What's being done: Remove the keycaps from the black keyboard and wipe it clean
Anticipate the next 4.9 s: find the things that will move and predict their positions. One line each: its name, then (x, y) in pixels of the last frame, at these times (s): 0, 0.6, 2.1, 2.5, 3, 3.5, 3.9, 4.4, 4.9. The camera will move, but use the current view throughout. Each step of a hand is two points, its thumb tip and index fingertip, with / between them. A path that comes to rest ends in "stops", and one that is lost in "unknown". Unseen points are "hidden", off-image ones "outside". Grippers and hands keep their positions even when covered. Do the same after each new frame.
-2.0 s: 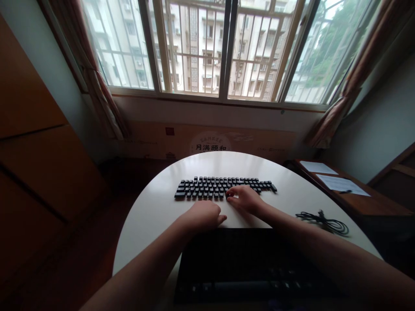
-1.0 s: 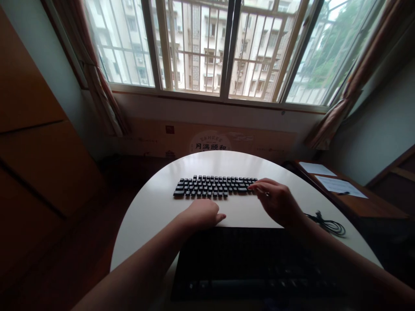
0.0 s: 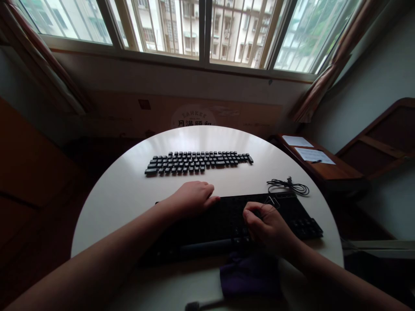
wire keycap puller: (261, 210) (254, 224) (263, 216) (255, 210) (252, 225) (268, 218) (260, 216) (228, 166) (216, 165)
small black keycap: (237, 232) (237, 232) (237, 232) (237, 232) (237, 232) (241, 226) (229, 199) (206, 176) (205, 173)
left hand: (219, 198)/(207, 200) (219, 199)/(207, 201) (219, 198)/(207, 201) (219, 199)/(207, 201) (219, 199)/(207, 201) (219, 199)/(208, 201) (226, 198)/(224, 200) (205, 172)/(207, 184) (203, 168)/(208, 180)
right hand: (241, 212)/(247, 226) (240, 226)/(249, 240) (242, 215)/(250, 233) (240, 209)/(247, 222) (239, 226)/(248, 240) (252, 207)/(257, 224) (249, 210)/(241, 218) (221, 166)/(206, 164) (205, 172)/(200, 170)

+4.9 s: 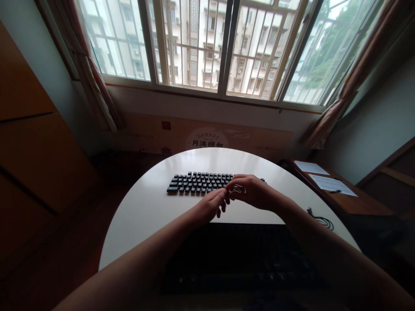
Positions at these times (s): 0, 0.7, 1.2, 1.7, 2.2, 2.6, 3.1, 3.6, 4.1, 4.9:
wire keycap puller: (240, 188) (233, 192) (232, 191) (246, 187) (303, 254) (293, 251) (290, 253) (298, 256) (286, 235) (250, 189)
small black keycap: hidden hidden hidden (269, 264) (269, 264) (269, 264) (269, 264) (270, 261) (253, 222) (230, 196)
left hand: (227, 190)/(230, 202) (229, 218)/(217, 225) (228, 220)/(218, 225) (229, 220)/(217, 226) (231, 216)/(218, 223) (231, 216)/(218, 222) (231, 216)/(218, 223) (231, 216)/(218, 222) (249, 218)/(238, 222) (231, 200)/(229, 209)
right hand: (230, 194)/(225, 192) (226, 194)/(224, 192) (226, 193)/(224, 190) (239, 183)/(234, 184) (294, 249)/(290, 255) (277, 235)/(282, 251) (274, 242)/(282, 261) (281, 243)/(286, 261) (277, 231)/(270, 241) (250, 183)/(238, 191)

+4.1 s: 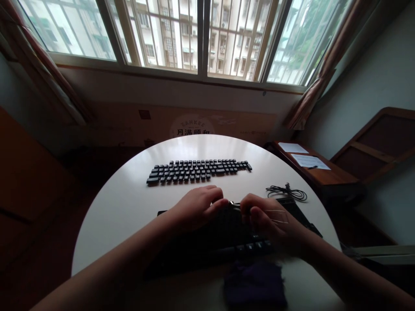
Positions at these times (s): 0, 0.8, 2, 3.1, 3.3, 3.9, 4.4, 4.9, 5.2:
wire keycap puller: (258, 212) (222, 172) (224, 177) (221, 177) (221, 171) (276, 205) (278, 220) (276, 224) (278, 226)
small black keycap: (231, 204) (207, 182) (218, 178) (212, 178) stops
left hand: (226, 200)/(217, 206) (207, 186)/(207, 194) (210, 202)/(201, 209) (212, 202)/(201, 211) stops
right hand: (249, 209)/(244, 219) (220, 165)/(210, 175) (218, 181)/(216, 181) (213, 178)/(212, 177) (215, 173)/(213, 172) (278, 194)/(266, 202) (272, 203)/(276, 220) (272, 213)/(275, 234) (273, 217)/(274, 238)

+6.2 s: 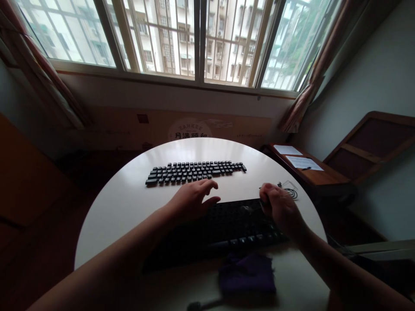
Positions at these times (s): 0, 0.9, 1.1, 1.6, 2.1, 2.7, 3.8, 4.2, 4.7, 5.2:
wire keycap puller: (267, 199) (238, 151) (222, 167) (220, 179) (227, 177) (224, 176) (224, 176) (240, 150) (294, 206) (287, 210)
wide black keycap: (247, 209) (208, 177) (210, 180) (215, 186) (219, 180) (217, 177) stops
left hand: (217, 199)/(215, 192) (206, 180)/(201, 179) (208, 183)/(205, 182) (210, 195)/(207, 191) (212, 204)/(209, 207) (213, 206)/(211, 204) (215, 201)/(213, 200) (214, 208)/(211, 207) stops
right hand: (264, 185)/(265, 203) (228, 143)/(228, 159) (216, 166)/(212, 169) (218, 188)/(218, 187) (222, 181)/(222, 180) (218, 176)/(218, 178) (218, 176)/(216, 176) (239, 134)/(229, 150) (292, 189)/(292, 210) (277, 194)/(284, 212)

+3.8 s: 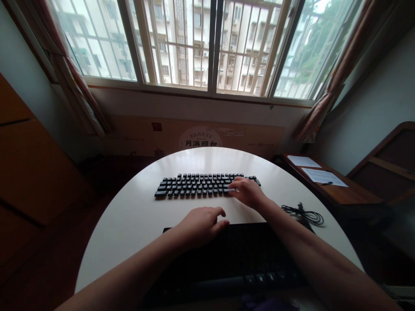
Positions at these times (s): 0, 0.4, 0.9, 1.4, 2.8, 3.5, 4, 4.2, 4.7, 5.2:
wire keycap puller: (237, 190) (259, 166) (328, 241) (317, 243) (290, 218) (244, 185) (235, 198) (241, 183) (249, 188) (246, 187)
small black keycap: hidden hidden (298, 260) (298, 260) (265, 220) (222, 202) (225, 203) (235, 185) (243, 191) (240, 190)
left hand: (228, 222)/(225, 218) (227, 229)/(223, 227) (226, 229)/(223, 225) (227, 228)/(224, 224) (233, 218)/(224, 220) (226, 202)/(220, 213) (226, 203)/(227, 211) (229, 210)/(226, 213) (227, 228)/(225, 228) (227, 229)/(225, 228)
right hand: (231, 191)/(229, 190) (259, 150)/(246, 165) (324, 219)/(325, 245) (303, 220)/(312, 244) (279, 213)/(287, 232) (237, 185)/(232, 190) (225, 208)/(222, 207) (236, 192)/(233, 190) (243, 195)/(240, 193) (242, 194)/(239, 192)

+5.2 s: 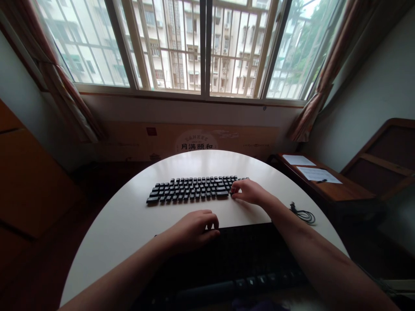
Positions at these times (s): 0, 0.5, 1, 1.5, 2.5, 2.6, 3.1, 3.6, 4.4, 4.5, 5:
wire keycap puller: (239, 190) (238, 190) (271, 174) (336, 246) (321, 240) (321, 246) (335, 249) (313, 216) (230, 203) (235, 191) (227, 202)
small black keycap: hidden hidden hidden (308, 259) (308, 259) (308, 259) (308, 255) (287, 216) (212, 202) (209, 203) (213, 205)
left hand: (218, 233)/(216, 233) (218, 234)/(218, 233) (218, 234)/(217, 232) (219, 232)/(218, 229) (219, 232)/(218, 229) (219, 232)/(218, 229) (219, 232)/(218, 228) (220, 230)/(218, 228) (213, 208)/(214, 216) (212, 206)/(210, 218) (215, 210)/(214, 221)
right hand: (235, 196)/(233, 195) (233, 196)/(232, 193) (263, 157)/(259, 177) (334, 227)/(314, 239) (310, 225)/(316, 246) (312, 231)/(318, 253) (334, 230)/(332, 252) (295, 203)/(307, 220) (218, 203)/(229, 213) (221, 190)/(229, 202) (217, 210)/(215, 212)

